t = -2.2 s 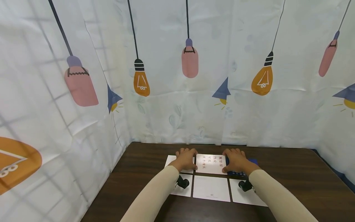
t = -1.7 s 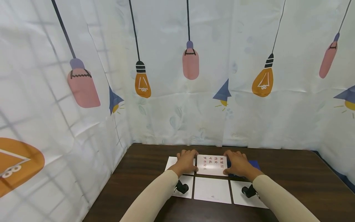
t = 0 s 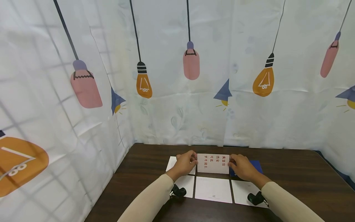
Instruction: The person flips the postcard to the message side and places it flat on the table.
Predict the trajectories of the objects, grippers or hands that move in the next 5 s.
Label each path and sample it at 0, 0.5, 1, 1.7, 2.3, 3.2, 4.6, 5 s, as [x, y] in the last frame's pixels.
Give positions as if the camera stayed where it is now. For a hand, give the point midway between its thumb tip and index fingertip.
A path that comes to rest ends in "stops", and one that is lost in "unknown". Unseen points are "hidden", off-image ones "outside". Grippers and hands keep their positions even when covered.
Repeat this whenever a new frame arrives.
left hand: [193, 161] [192, 163] [192, 162] [191, 163] [193, 165] [194, 169] stops
right hand: [224, 166] [224, 165] [224, 166] [223, 167] [223, 167] [222, 171] stops

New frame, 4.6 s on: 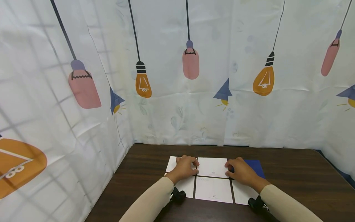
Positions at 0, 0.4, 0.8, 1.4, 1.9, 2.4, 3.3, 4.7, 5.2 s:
left hand: [193, 171] [193, 171] [196, 170] [203, 170] [208, 170] [213, 170] [221, 169] [226, 169] [225, 169]
right hand: [221, 173] [222, 173] [224, 171] [229, 172] [235, 170] [240, 169] [247, 169] [254, 169] [255, 169]

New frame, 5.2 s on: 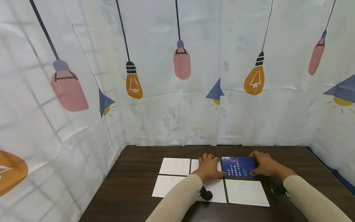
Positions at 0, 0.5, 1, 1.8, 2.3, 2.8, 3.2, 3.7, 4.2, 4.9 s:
right hand: [247, 167] [248, 164] [252, 161] [253, 167] [254, 168] [254, 170] [253, 170] [252, 170] [251, 173] [250, 174]

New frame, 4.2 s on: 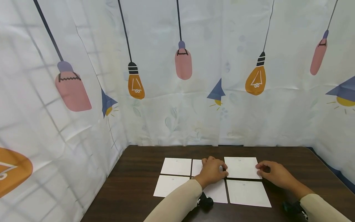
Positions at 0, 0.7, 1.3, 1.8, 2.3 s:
left hand: [224, 174] [223, 175] [223, 174] [220, 171] [212, 166]

